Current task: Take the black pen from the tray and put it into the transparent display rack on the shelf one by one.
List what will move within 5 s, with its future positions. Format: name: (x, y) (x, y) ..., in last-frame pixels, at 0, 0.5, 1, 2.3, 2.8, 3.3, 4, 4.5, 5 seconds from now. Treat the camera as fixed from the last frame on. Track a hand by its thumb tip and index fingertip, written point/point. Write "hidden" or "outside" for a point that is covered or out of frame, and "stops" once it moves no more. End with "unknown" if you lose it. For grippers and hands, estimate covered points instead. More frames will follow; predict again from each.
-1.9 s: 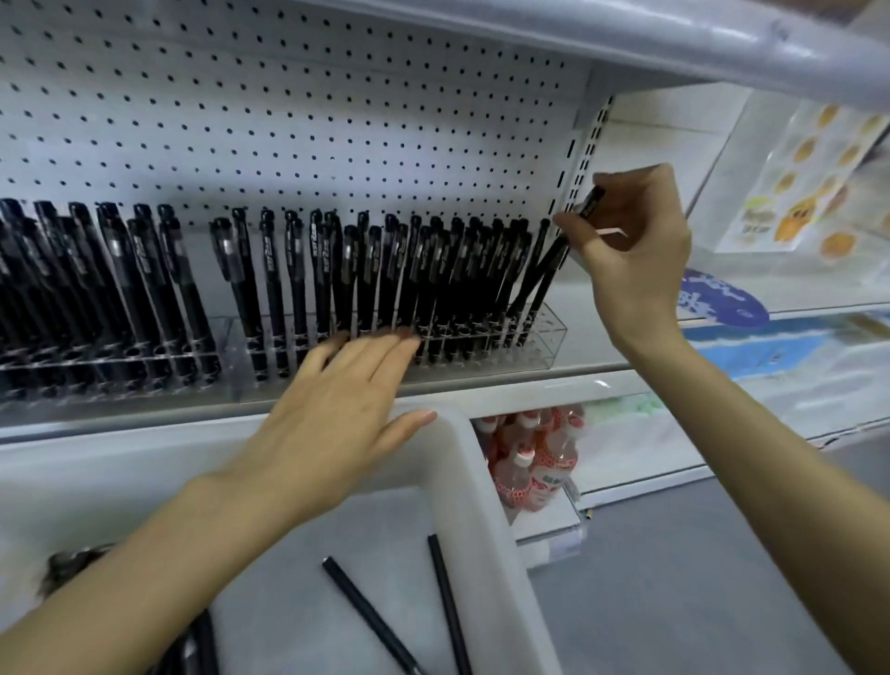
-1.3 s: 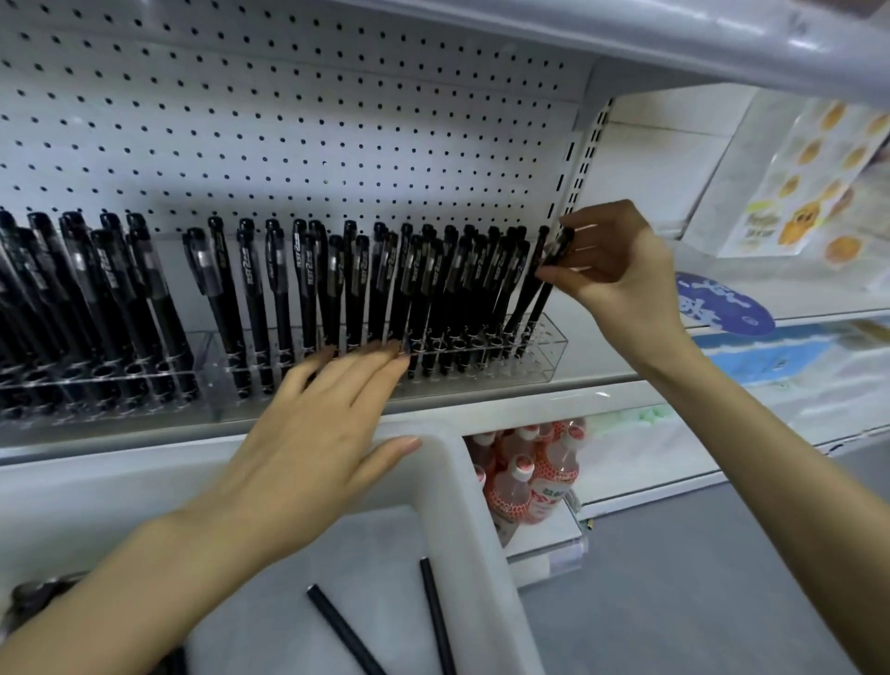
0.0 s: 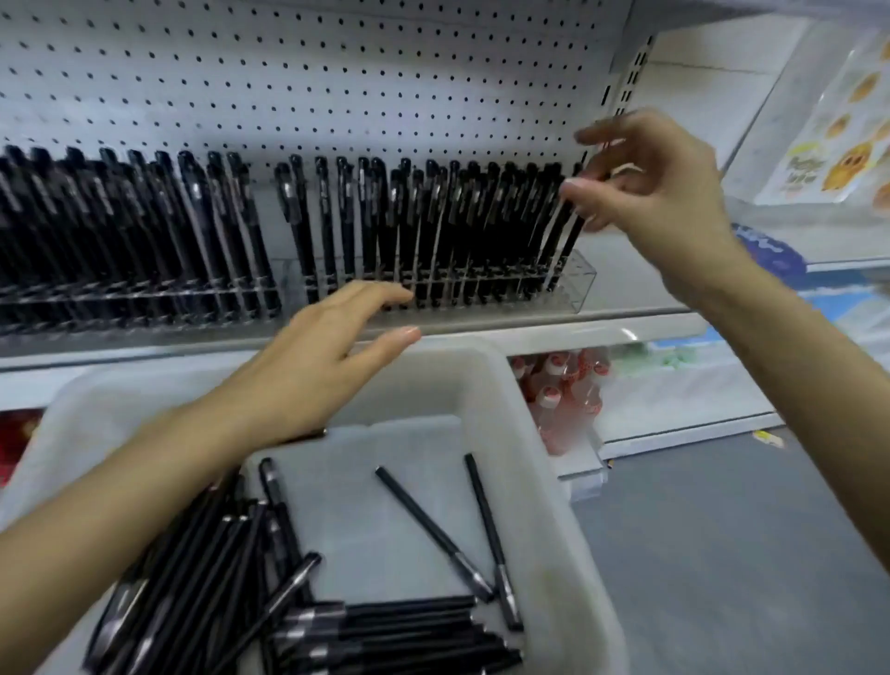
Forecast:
black pen: (435, 533) (425, 550) (382, 512) (610, 195) (592, 210) (569, 237) (574, 229) stops
black pen: (494, 541) (494, 541) (494, 541) (494, 541) (494, 541) (494, 541) (494, 541) (494, 541) (386, 586)
left hand: (420, 333)/(427, 286) (318, 379)/(314, 343) (304, 364)/(317, 344) (483, 307)/(468, 281) (454, 332)/(424, 299) (453, 337)/(424, 302) (441, 329)/(428, 285) (297, 386)/(290, 341) (275, 387)/(263, 345)
right hand: (558, 187)/(576, 144) (380, 510)/(401, 498) (352, 481)/(366, 483) (638, 148)/(698, 103) (607, 163)/(641, 133) (585, 200)/(596, 175) (610, 186)/(604, 155) (402, 529)/(422, 449) (305, 550)/(326, 491)

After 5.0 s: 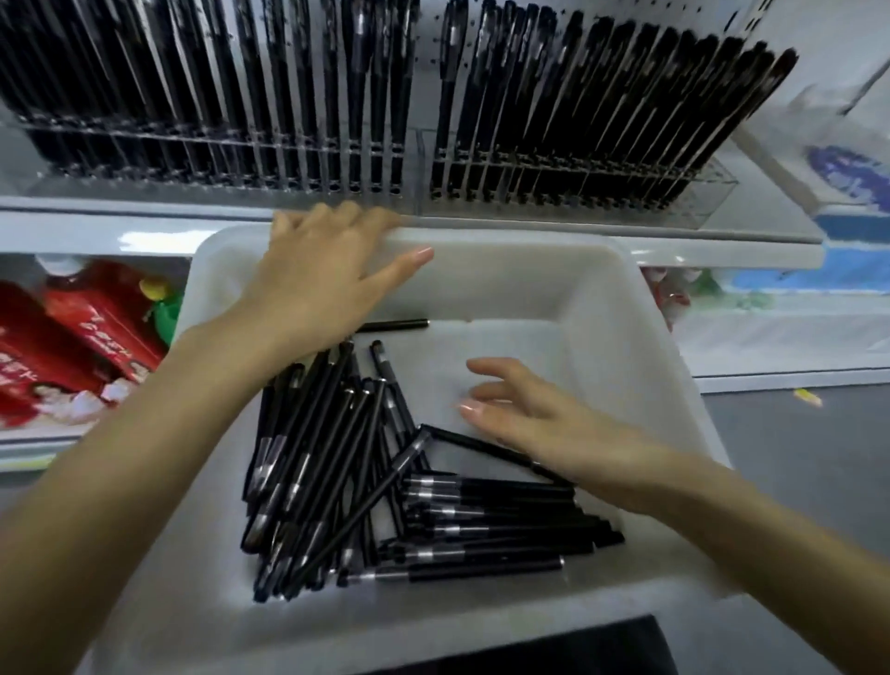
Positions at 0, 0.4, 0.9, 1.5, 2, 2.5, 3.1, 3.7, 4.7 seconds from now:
black pen: (498, 452) (502, 454) (485, 433) (506, 360) (598, 277) (684, 176) (810, 90) (744, 132) hidden
left hand: (438, 247)/(401, 213) (438, 248)/(401, 213) (436, 213)/(449, 200) (507, 304)/(498, 313) (557, 282)/(550, 282) (666, 217)/(634, 209) (573, 243)/(541, 239) (574, 242)/(539, 241) (397, 243)/(370, 219)
right hand: (457, 401)/(457, 360) (475, 449)/(484, 434) (473, 424)/(481, 422) (509, 354)/(512, 352) (635, 286)/(644, 280) (785, 103)/(814, 87) (864, 42)/outside (781, 92)/(811, 57) (394, 350)/(390, 321)

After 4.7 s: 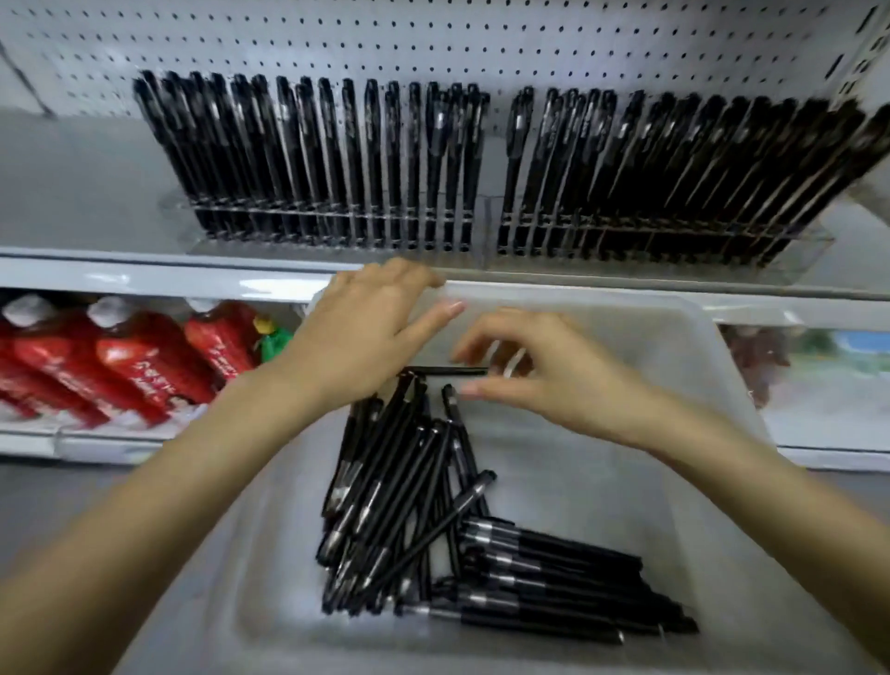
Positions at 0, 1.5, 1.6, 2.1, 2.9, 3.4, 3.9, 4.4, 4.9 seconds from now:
black pen: hidden (259, 282) (252, 311) (219, 283) (167, 130) (157, 116) (165, 156) (164, 166) (166, 169)
left hand: (457, 303)/(438, 277) (147, 254)/(155, 231) (128, 262)/(129, 250) (17, 183)/(65, 173) (144, 214)/(145, 191) (159, 235)/(138, 192) (160, 242)/(145, 203) (136, 230)/(109, 188) (264, 355)/(273, 330)
right hand: (449, 398)/(447, 371) (287, 303)/(267, 287) (203, 283)/(185, 282) (129, 263)/(126, 249) (77, 59)/outside (92, 49)/(65, 5) (92, 60)/(68, 62) (84, 70)/(76, 42) (351, 403)/(347, 386)

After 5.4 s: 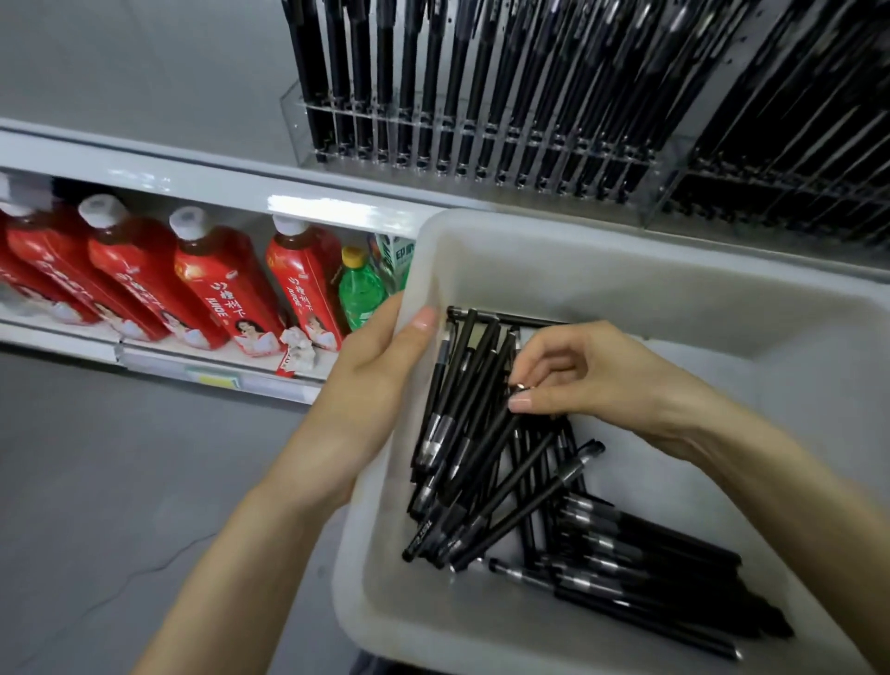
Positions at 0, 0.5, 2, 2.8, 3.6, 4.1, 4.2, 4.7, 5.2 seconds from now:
black pen: (466, 473) (514, 389) (344, 19) (319, 22) (330, 40) (334, 54) stops
black pen: hidden hidden hidden hidden hidden hidden hidden (485, 461) (473, 503)
left hand: (435, 304)/(470, 290) (434, 287)/(424, 225) (251, 101)/(249, 63) (304, 137)/(278, 63) (299, 136)/(278, 63) (293, 128)/(235, 38) (347, 190)/(295, 113) (413, 296)/(439, 283) (419, 291)/(448, 283)
right hand: (508, 413)/(514, 394) (577, 323)/(582, 317) outside outside outside outside (345, 65)/(349, 14) (498, 381)/(507, 360) (538, 464)/(535, 434)

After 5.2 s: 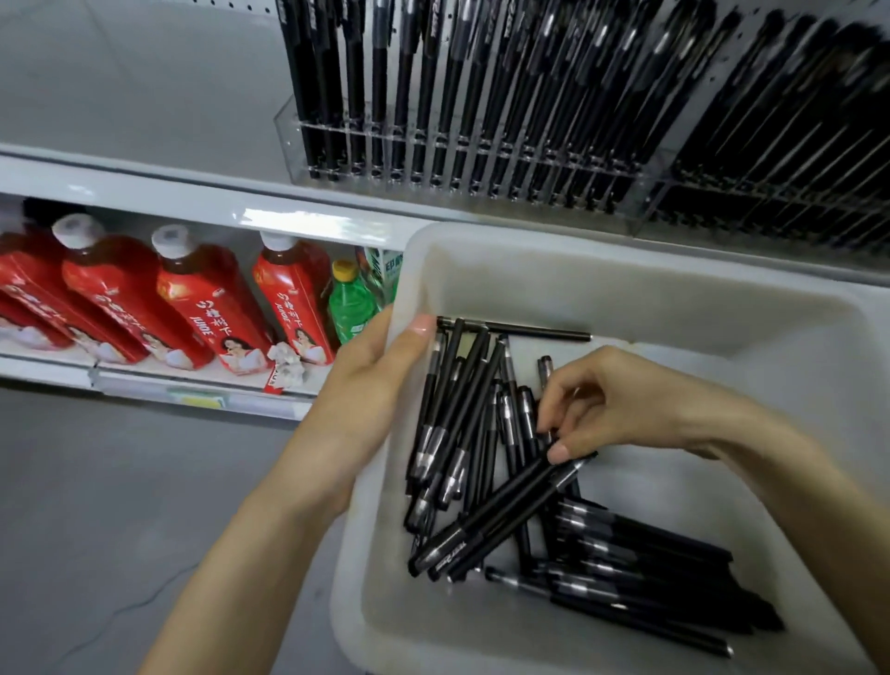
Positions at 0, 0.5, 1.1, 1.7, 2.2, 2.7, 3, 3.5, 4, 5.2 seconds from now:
black pen: (487, 512) (495, 502) (538, 239) (467, 234) outside (358, 15) (353, 72) stops
black pen: (498, 525) (498, 525) (498, 525) hidden hidden hidden hidden hidden (490, 510) (431, 186)
left hand: (431, 306)/(460, 297) (449, 311)/(475, 295) (422, 190)/(446, 237) (379, 111)/(386, 120) (299, 136)/(264, 83) (320, 164)/(280, 86) (316, 167)/(275, 83) (331, 182)/(298, 133) (428, 320)/(429, 278) (447, 246)/(465, 229)
right hand: (549, 469)/(544, 440) (556, 462)/(560, 459) (710, 280)/(658, 255) (393, 218)/(395, 199) outside outside outside outside (549, 471)/(549, 441) (451, 72)/(446, 3)

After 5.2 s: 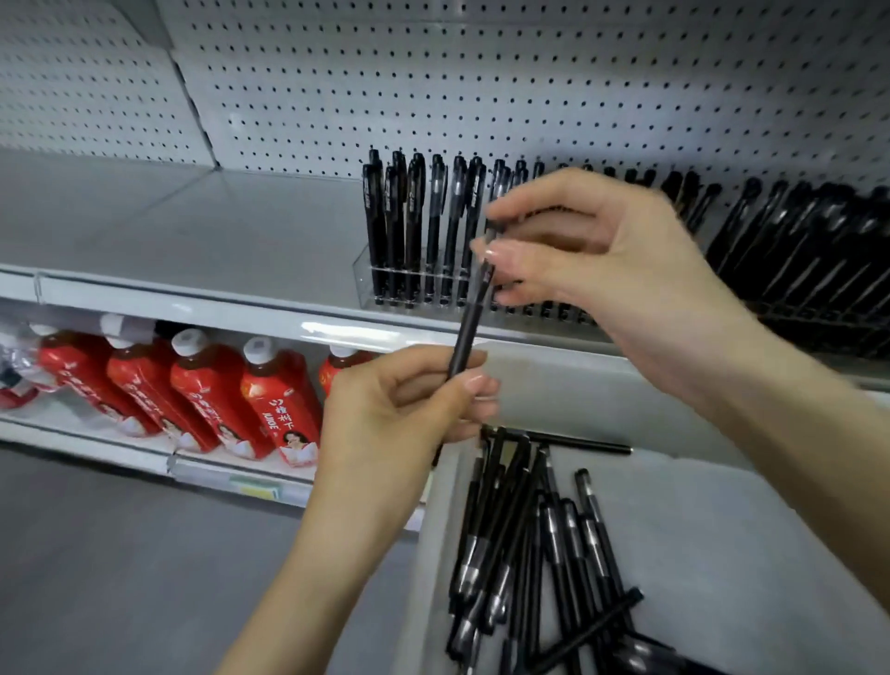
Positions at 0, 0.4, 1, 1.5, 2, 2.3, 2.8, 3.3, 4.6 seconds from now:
black pen: (469, 327) (466, 176) (439, 225) (432, 236) stops
black pen: (601, 536) (601, 536) (601, 536) (601, 536) (601, 536) (601, 536) (612, 544) (619, 542) (504, 204)
left hand: (481, 374)/(495, 362) (504, 388)/(465, 331) (471, 400)/(482, 366) (475, 401)/(485, 368) (472, 402)/(487, 372) (478, 403)/(491, 383) (500, 406)/(510, 387) (501, 403)/(508, 379) (390, 258)/(346, 227)
right hand: (482, 262)/(478, 218) (464, 107)/(490, 64) (425, 164)/(438, 149) (411, 186)/(427, 168) (499, 292)/(506, 279) (576, 494)/(574, 465) (576, 498)/(592, 481) (584, 485)/(598, 468) (512, 149)/(558, 110)

